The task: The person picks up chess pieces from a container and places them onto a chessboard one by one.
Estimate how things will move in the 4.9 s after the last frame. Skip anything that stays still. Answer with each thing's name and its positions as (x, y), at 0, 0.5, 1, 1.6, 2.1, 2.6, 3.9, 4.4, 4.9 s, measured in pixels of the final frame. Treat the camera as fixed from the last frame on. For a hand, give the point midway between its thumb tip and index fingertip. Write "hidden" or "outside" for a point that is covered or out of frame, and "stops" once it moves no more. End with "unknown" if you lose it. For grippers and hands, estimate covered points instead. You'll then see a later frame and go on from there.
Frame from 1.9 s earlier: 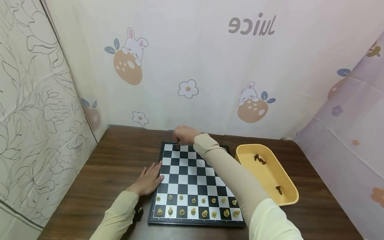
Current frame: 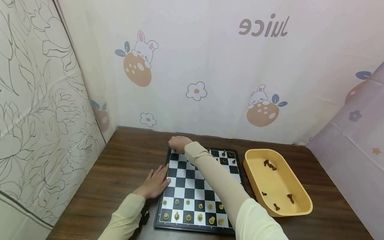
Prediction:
right hand: (181, 151) (182, 149) (192, 146) (215, 144) (237, 144) (258, 147) (275, 176) (274, 184) (275, 192)

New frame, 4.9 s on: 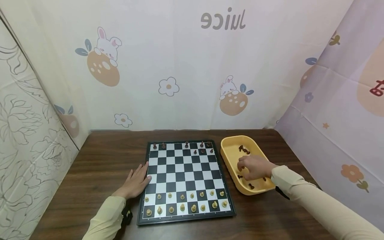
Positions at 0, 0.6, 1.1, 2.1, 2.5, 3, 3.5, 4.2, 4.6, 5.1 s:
dark brown chess pawn: (239, 177) (240, 177) (241, 177) (243, 172) (244, 169) (242, 164) (239, 158) (231, 154) (225, 151) (220, 150)
right hand: (249, 174) (249, 178) (250, 179) (251, 173) (251, 170) (251, 165) (248, 160) (239, 156) (233, 154) (227, 152)

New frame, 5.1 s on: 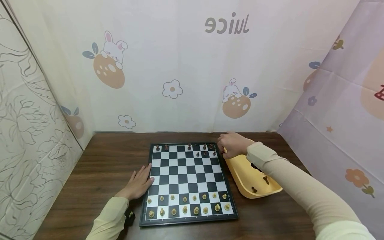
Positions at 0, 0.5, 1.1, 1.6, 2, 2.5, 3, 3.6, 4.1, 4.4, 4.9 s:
dark brown chess pawn: (223, 153) (216, 152) (206, 151) (198, 150) (194, 150) (191, 150) (189, 153) stops
right hand: (230, 155) (224, 154) (214, 153) (206, 151) (203, 151) (200, 151) (198, 151) (194, 151) (195, 151) (199, 150) (215, 146)

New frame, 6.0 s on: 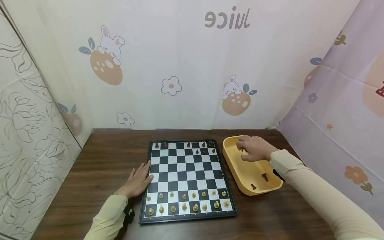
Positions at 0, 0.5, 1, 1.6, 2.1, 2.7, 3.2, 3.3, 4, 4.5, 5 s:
dark brown chess pawn: (253, 186) (253, 186) (253, 186) (253, 186) (253, 186) (251, 186) (250, 180) (249, 178) (247, 170) (242, 160) (230, 152)
right hand: (247, 154) (253, 163) (257, 173) (259, 180) (259, 184) (260, 184) (259, 182) (258, 180) (254, 171) (249, 160) (238, 153)

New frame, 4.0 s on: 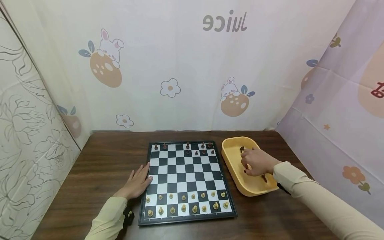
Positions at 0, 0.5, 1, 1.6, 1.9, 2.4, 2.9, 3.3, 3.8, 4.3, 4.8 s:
dark brown chess pawn: (245, 171) (241, 161) (229, 153) (220, 151) (213, 149) (198, 147) (188, 147) (182, 149) (180, 152) stops
right hand: (253, 172) (248, 161) (237, 154) (226, 150) (219, 148) (204, 146) (194, 147) (188, 150) stops

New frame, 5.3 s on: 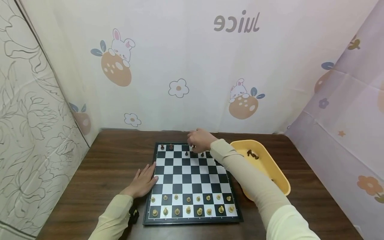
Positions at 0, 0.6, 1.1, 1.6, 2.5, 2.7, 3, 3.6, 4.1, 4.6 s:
right hand: (198, 149) (206, 145) (213, 146) (220, 147) (235, 147) (238, 148) (243, 150) (251, 153) (260, 159) (268, 165)

